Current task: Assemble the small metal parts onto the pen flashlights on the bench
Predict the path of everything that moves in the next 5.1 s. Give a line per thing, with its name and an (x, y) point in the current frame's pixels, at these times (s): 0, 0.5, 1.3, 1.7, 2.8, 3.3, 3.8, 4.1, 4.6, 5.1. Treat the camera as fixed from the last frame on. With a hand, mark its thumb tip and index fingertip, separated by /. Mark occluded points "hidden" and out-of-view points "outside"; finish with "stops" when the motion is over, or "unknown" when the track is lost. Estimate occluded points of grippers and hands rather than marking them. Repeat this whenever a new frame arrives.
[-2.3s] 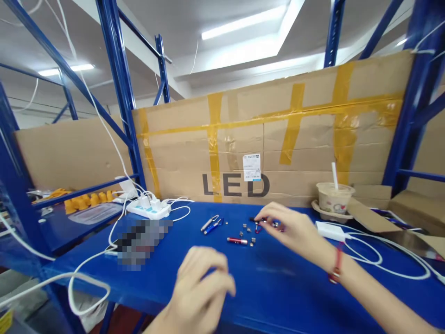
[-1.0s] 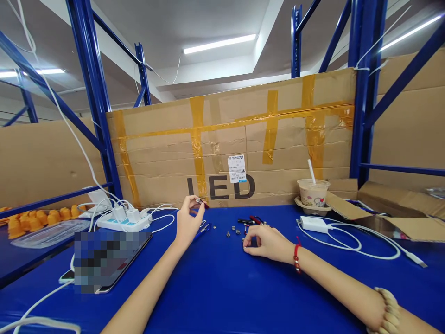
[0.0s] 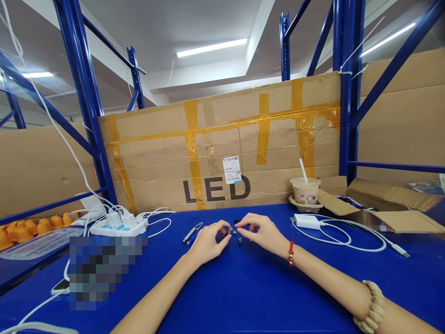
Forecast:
red pen flashlight body: (225, 231) (226, 234) (231, 232) (235, 235) (236, 240) (231, 235) (229, 230) (230, 231) (233, 230) (237, 238)
small silver button cell: (241, 242) (239, 243) (236, 229) (240, 234) (241, 239) (238, 233) (237, 229) (237, 229) (237, 229) (240, 237)
left hand: (229, 236)/(231, 231) (230, 240)/(230, 234) (234, 234)/(240, 234) (235, 238)/(244, 232) (238, 241)/(243, 244) (236, 236)/(232, 241) (235, 232)/(238, 225) (236, 233)/(242, 227) (235, 229)/(239, 232) (240, 239)/(243, 248)
right hand: (238, 229)/(236, 230) (240, 243)/(239, 245) (238, 229)/(237, 231) (238, 237)/(242, 240) (241, 241)/(241, 240) (240, 233)/(242, 236) (236, 229)/(240, 235) (236, 229)/(240, 235) (238, 231)/(237, 228) (240, 238)/(243, 240)

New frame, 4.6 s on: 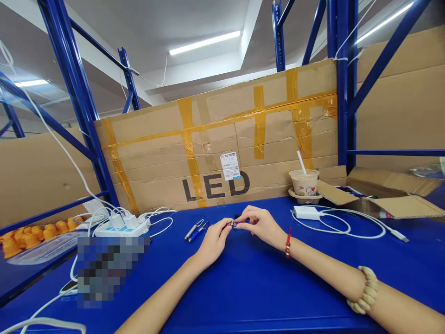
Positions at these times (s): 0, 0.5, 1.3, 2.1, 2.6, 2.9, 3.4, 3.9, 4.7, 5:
red pen flashlight body: (231, 225) (235, 232) (227, 235) (230, 228) (233, 235) (231, 233) (230, 232) (232, 231) (223, 223) (217, 220)
small silver button cell: (234, 224) (238, 231) hidden (235, 226) (238, 234) hidden hidden hidden hidden hidden
left hand: (233, 224)/(238, 227) (238, 233)/(241, 241) (236, 234)/(234, 235) (233, 229)/(236, 230) (236, 236)/(235, 239) (235, 235)/(232, 239) (236, 235)/(238, 234) (237, 233)/(242, 230) (223, 217)/(225, 215) (219, 213)/(221, 216)
right hand: (236, 225)/(235, 223) (238, 232)/(241, 234) (233, 227)/(243, 233) (235, 227)/(237, 227) (238, 235)/(242, 237) (237, 232)/(243, 234) (237, 230)/(242, 234) (237, 229)/(242, 233) (246, 218)/(242, 217) (249, 228)/(244, 222)

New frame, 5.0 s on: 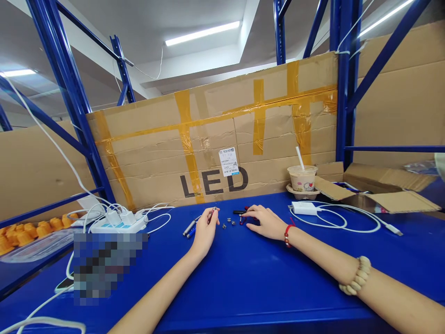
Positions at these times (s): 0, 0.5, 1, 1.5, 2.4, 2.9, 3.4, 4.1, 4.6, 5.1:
red pen flashlight body: (216, 216) (214, 219) (218, 220) (223, 231) (221, 230) (216, 220) (219, 223) (221, 222) (229, 224) (229, 222)
red flashlight end cap with clip: (241, 222) (243, 229) (237, 215) (234, 223) (231, 226) (231, 225) (233, 226) (232, 221) (230, 214) (229, 216)
left hand: (218, 209)/(220, 212) (226, 219)/(219, 221) (231, 218)/(222, 223) (232, 216)/(234, 228) (237, 227)/(227, 228) (226, 217)/(219, 220) (232, 221)/(223, 225) (235, 219)/(225, 225) (236, 225)/(235, 229) (235, 222)/(235, 232)
right hand: (248, 224)/(242, 218) (245, 229)/(246, 230) (240, 214)/(241, 221) (232, 219)/(236, 226) (229, 225)/(232, 232) (231, 234)/(228, 224) (233, 232)/(231, 232) (235, 224)/(232, 227) (236, 217)/(229, 212) (234, 218)/(228, 216)

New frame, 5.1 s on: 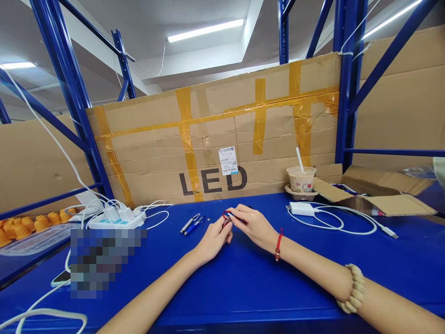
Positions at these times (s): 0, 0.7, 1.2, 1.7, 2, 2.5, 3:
red pen flashlight body: (226, 221) (222, 220) (182, 205) (188, 219) hidden hidden hidden
left hand: (233, 221)/(232, 230) (227, 215)/(225, 222) (181, 209)/(187, 206) (185, 219)/(190, 211) (188, 216)/(193, 212) (201, 224)/(200, 214) (185, 222)/(190, 213)
right hand: (232, 216)/(225, 215) (232, 223)/(228, 212) (233, 228)/(229, 222) (234, 231)/(230, 226) (235, 232)/(231, 229) stops

